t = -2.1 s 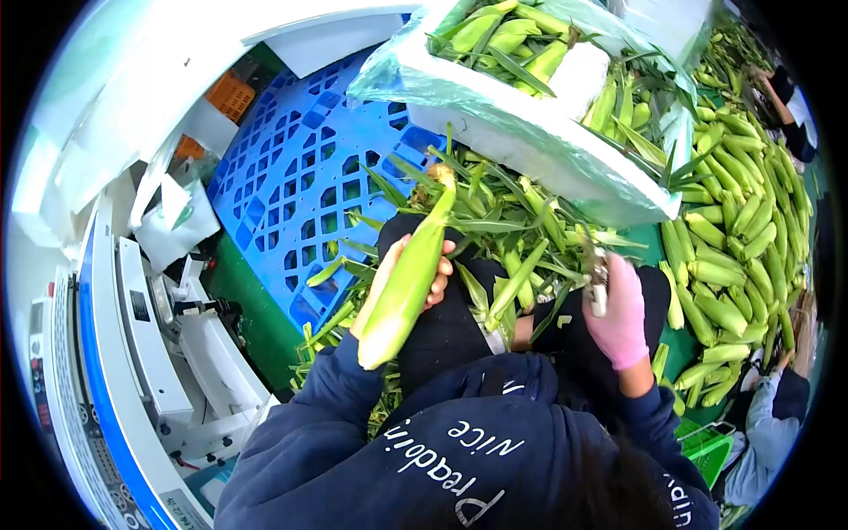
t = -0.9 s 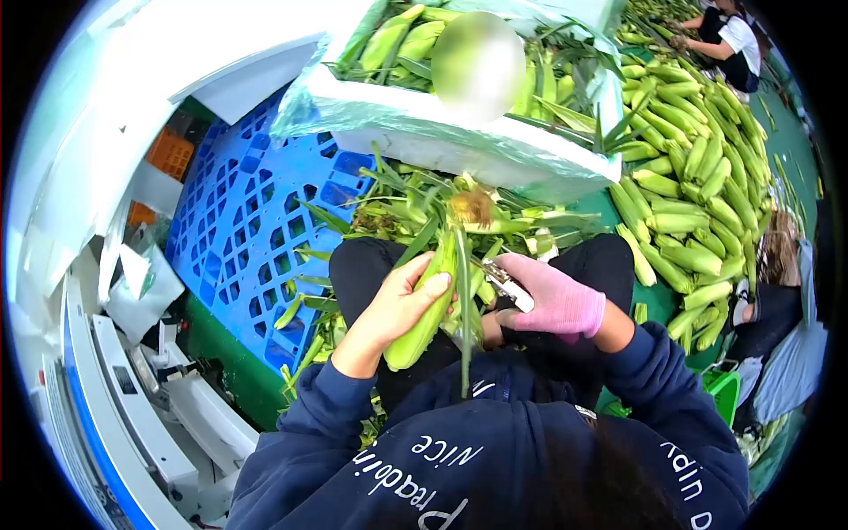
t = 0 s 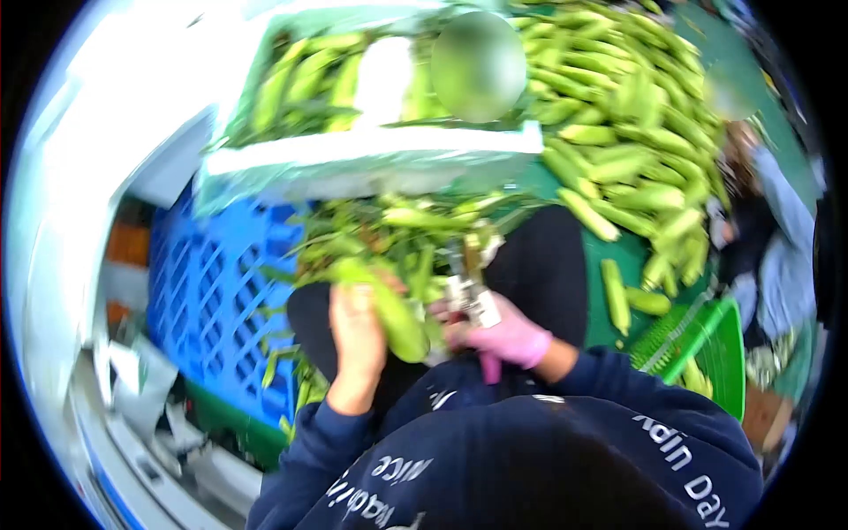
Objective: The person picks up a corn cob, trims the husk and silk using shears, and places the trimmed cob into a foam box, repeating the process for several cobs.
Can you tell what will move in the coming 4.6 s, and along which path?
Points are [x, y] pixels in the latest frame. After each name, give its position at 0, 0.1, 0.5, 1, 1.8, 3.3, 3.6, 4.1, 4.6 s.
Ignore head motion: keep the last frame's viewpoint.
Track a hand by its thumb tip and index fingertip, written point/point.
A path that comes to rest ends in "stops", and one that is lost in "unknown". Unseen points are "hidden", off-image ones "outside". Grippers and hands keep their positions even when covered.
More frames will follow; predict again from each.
pink-handled pruning shears: [470, 289] [472, 306] [615, 243] [624, 195] [538, 261] [446, 295] [446, 322] [418, 276] [429, 299]
green corn cob: [384, 310] [408, 286] [582, 222] hidden hidden hidden hidden hidden hidden
green corn cob: [344, 93] [344, 93] [344, 93] [344, 93] [344, 93] [378, 327] [306, 271] [339, 248] [365, 262]
heap of corn husks: [391, 241] [391, 241] [391, 241] [395, 260] [367, 233] stops
left hand: [365, 283]/[375, 269] [364, 258]/[386, 248] [482, 239]/[467, 217] [430, 235]/[452, 218] [351, 64]/[336, 70] [403, 304]/[395, 279] [237, 257]/[246, 249] [271, 271]/[282, 257] [297, 274]/[314, 265]
right hand: [453, 335]/[441, 305] [448, 337]/[457, 288] [605, 242]/[594, 231] [628, 198]/[609, 191] [544, 266]/[512, 274] [452, 326]/[462, 300] [446, 368]/[430, 339] [392, 313]/[405, 277] [414, 327]/[428, 299]

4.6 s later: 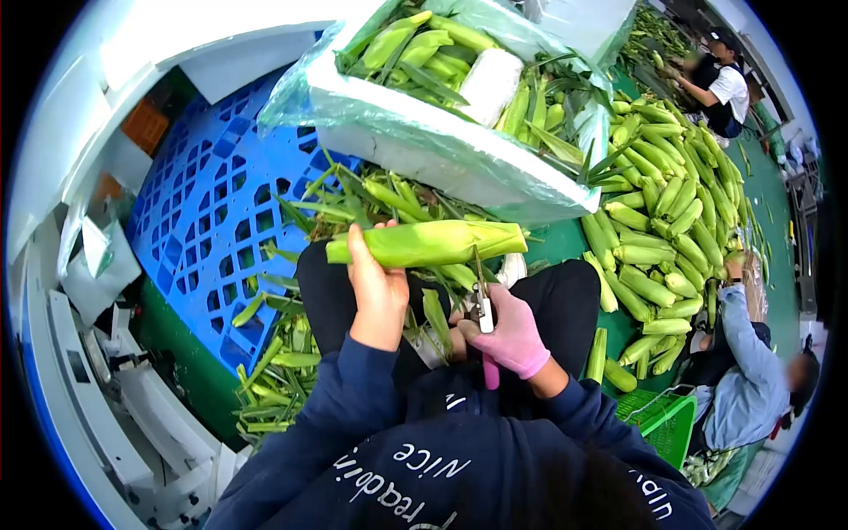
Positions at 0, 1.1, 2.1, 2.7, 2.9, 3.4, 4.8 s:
pink-handled pruning shears: [482, 302] [482, 303] [533, 266] [531, 313] [529, 310] [583, 310] [618, 401]
green corn cob: [427, 244] [423, 252] [377, 314] [471, 279] [489, 282] [545, 300] hidden
heap of corn husks: [391, 212] [391, 212] [391, 212] [391, 212] [391, 212] [391, 212] [477, 218]
left hand: [353, 226]/[369, 225] [346, 237]/[369, 232] [336, 245]/[381, 231] [477, 255]/[459, 230] [520, 242]/[518, 238] [538, 266]/[535, 265] [539, 296]/[527, 298]
right hand: [460, 323]/[478, 301] [464, 329]/[480, 291] [542, 275]/[500, 256] [498, 337]/[524, 293] [510, 338]/[541, 300] [567, 320]/[558, 296] [624, 424]/[600, 389]

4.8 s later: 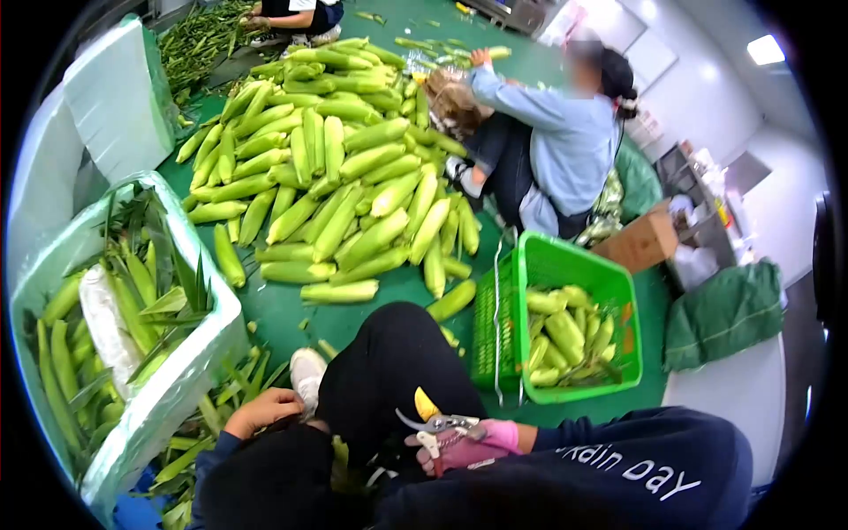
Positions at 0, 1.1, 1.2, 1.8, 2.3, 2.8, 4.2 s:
pink-handled pruning shears: [444, 425] [430, 442] [407, 435] [346, 398] [313, 375] [322, 362] [325, 362]
white wrapped ice pack: [110, 325] [110, 325] [110, 325] [108, 327] [103, 303] [151, 331] [33, 232]
heap of corn husks: [212, 424] outside outside stops
left hand: [303, 412]/[303, 416] [212, 527]/[201, 520] outside [86, 313]/[80, 316] [46, 299]/[72, 282] [102, 342]/[117, 368] unknown
right hand: [474, 436]/[417, 438] [464, 481]/[401, 457] [425, 474]/[382, 452] [352, 406]/[330, 421] [331, 378]/[307, 405] [341, 363]/[314, 390] [343, 356]/[318, 384]

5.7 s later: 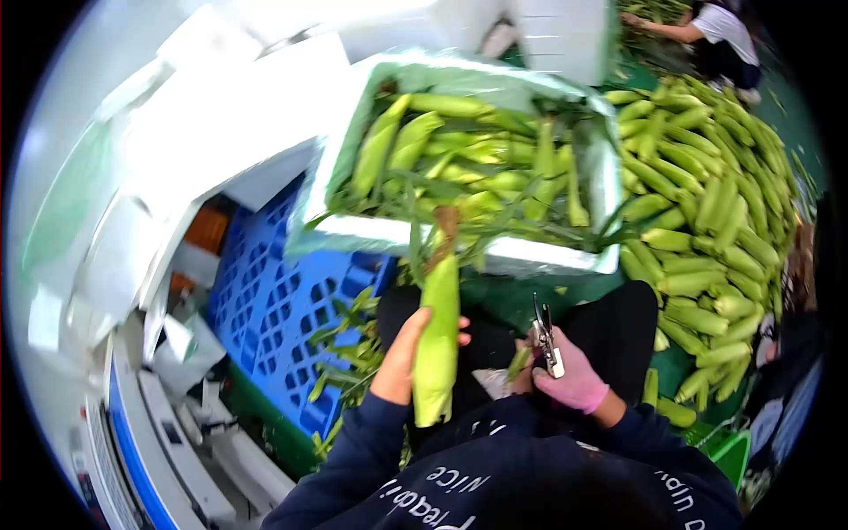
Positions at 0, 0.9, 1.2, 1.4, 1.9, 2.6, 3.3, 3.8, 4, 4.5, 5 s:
pink-handled pruning shears: [546, 344] [502, 337] [500, 360] [484, 345] [483, 342] [479, 376] [533, 343] [579, 338] [669, 319] [606, 325] [610, 350]
green corn cob: [436, 331] [435, 356] [427, 357] [433, 361] [391, 284] [429, 318] [333, 383] [546, 322] [647, 301] hidden hidden
green corn cob: [543, 162] [543, 162] [543, 162] [543, 162] [543, 162] [543, 162] [543, 162] [543, 162] [543, 162] [543, 162] [512, 108]
left hand: [423, 310]/[451, 304] [439, 363]/[460, 341] [416, 349]/[457, 348] [431, 365]/[465, 352] [331, 280]/[359, 270] [374, 302]/[410, 290] [311, 355]/[341, 335] [495, 277]/[515, 275] [435, 311]/[451, 322] [528, 138]/[520, 146] [479, 78]/[495, 72]
right hand: [535, 373]/[530, 339] [497, 363]/[509, 359] [496, 394]/[495, 375] [480, 378]/[484, 354] [476, 369]/[492, 323] [476, 402]/[477, 381] [539, 355]/[550, 335] [556, 357]/[551, 325] [667, 311]/[654, 298] [612, 333]/[584, 324] [608, 381]/[582, 346]

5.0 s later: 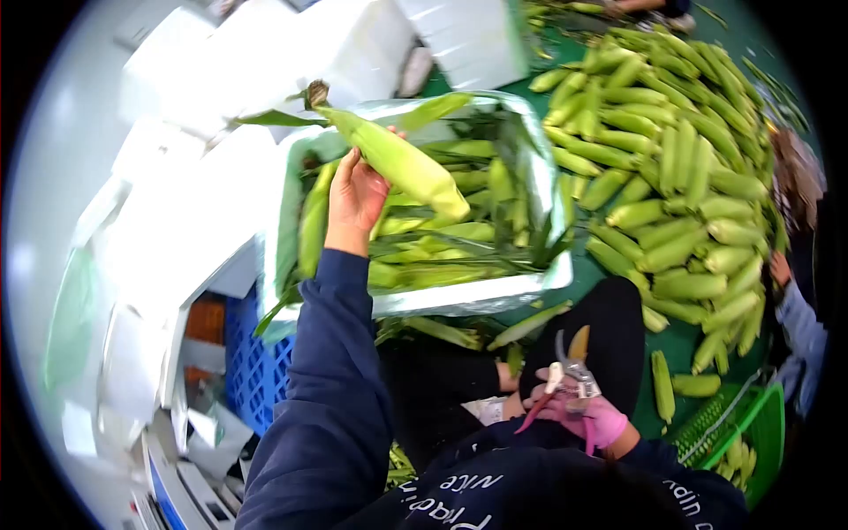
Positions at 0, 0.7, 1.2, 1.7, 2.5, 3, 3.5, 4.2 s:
pink-handled pruning shears: [570, 374] [479, 411] [483, 391] [670, 348] [602, 370] [475, 357] [470, 382] [447, 391]
green corn cob: [400, 162] [420, 429] [379, 424] [648, 317] hidden hidden hidden hidden
green corn cob: hidden hidden hidden hidden [418, 128] [348, 351] [407, 405] [302, 399]
left hand: [354, 148]/[372, 131] [406, 404]/[457, 419] [345, 398]/[396, 391] [438, 205]/[450, 202] [437, 154]/[432, 145] [317, 363]/[377, 340] [375, 412]/[445, 407] [303, 431]/[324, 390]
right hand: [568, 409]/[541, 375] [481, 448]/[466, 410] [475, 431]/[465, 396] [666, 355]/[650, 331] [593, 384]/[579, 367] [472, 404]/[460, 348] [476, 407]/[463, 370] [451, 417]/[426, 406]

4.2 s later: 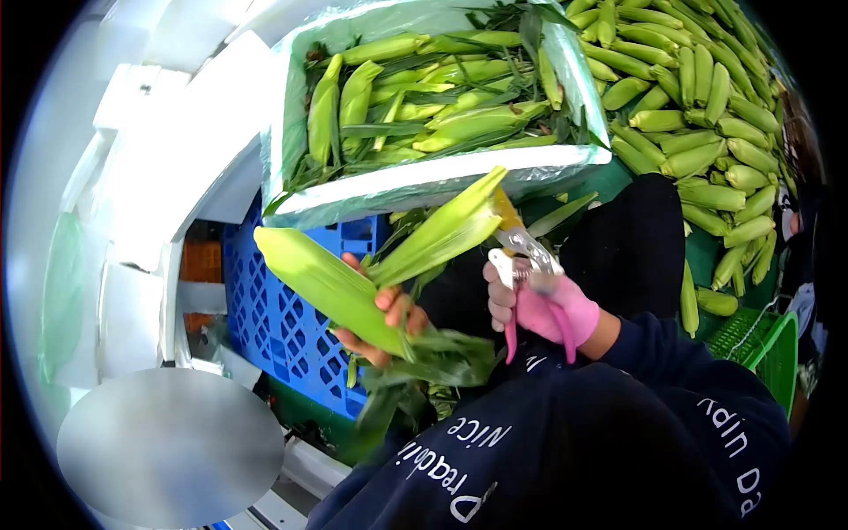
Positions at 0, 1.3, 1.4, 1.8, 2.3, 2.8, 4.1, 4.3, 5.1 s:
pink-handled pruning shears: [522, 249] [543, 280] [543, 275] [548, 271] [560, 275] [758, 147] [549, 254] [559, 261] [528, 264]
green corn cob: [329, 289] [483, 298] [485, 292] [487, 288] [472, 284] [745, 113] hidden hidden hidden
green corn cob: [477, 127] [477, 127] [477, 127] [477, 127] [477, 127] [507, 114] [481, 291] [493, 304] [485, 313]
left hand: [331, 334]/[357, 272] [479, 272]/[480, 246] [502, 286]/[482, 246] [509, 302]/[483, 244] [496, 302]/[473, 243] [506, 112]/[496, 90] [450, 265]/[511, 268] [452, 266]/[523, 283] [499, 288]/[484, 263]
right hand: [535, 278]/[491, 277] [536, 320]/[535, 280] [538, 320]/[533, 278] [557, 312]/[549, 274] [553, 322]/[534, 272] [765, 140]/[737, 121] [564, 300]/[531, 239] [571, 304]/[538, 249] [534, 285]/[542, 259]

